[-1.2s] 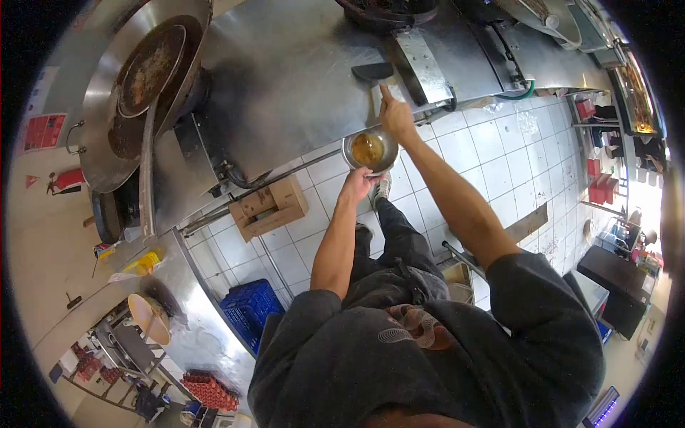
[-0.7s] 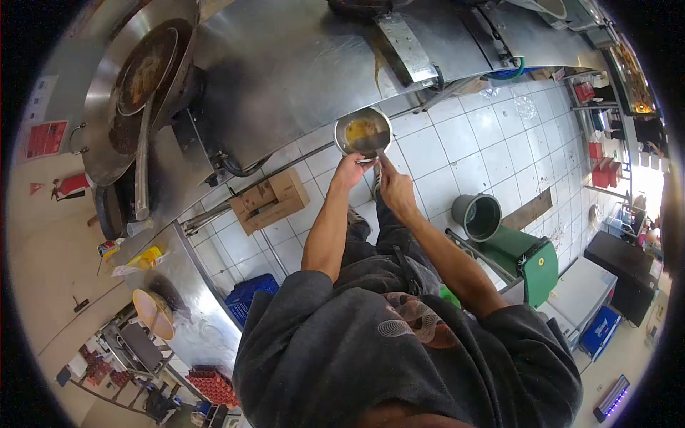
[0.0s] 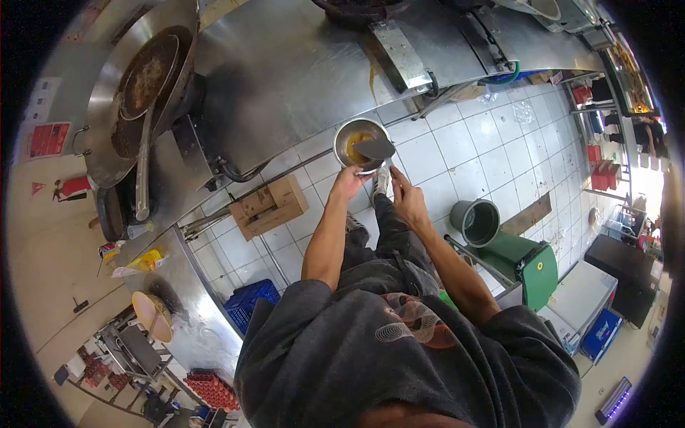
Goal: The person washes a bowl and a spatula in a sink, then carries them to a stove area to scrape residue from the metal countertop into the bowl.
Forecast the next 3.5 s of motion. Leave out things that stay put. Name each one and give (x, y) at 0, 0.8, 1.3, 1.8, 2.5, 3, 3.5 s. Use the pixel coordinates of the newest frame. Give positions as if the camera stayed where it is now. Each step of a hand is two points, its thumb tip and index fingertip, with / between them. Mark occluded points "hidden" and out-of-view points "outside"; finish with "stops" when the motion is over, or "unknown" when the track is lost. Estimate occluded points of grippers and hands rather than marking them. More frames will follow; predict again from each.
small steel bowl: (362, 146) (349, 138) (340, 139) (338, 143) (354, 148) (362, 146) (367, 142)
black-bladed spatula scraper: (378, 152) (312, 29) outside (280, 10) (356, 45) (368, 59) (371, 70)
left hand: (361, 168)/(367, 160) (348, 157)/(353, 152) (342, 154)/(344, 148) (339, 156)/(343, 150) (351, 171)/(357, 165) (357, 170)/(364, 164) (364, 159)/(369, 156)
right hand: (397, 182)/(396, 169) (308, 31)/(310, 25) outside (285, 23)/(285, 13) (369, 65)/(366, 53) (372, 82)/(375, 70) (375, 95)/(380, 81)

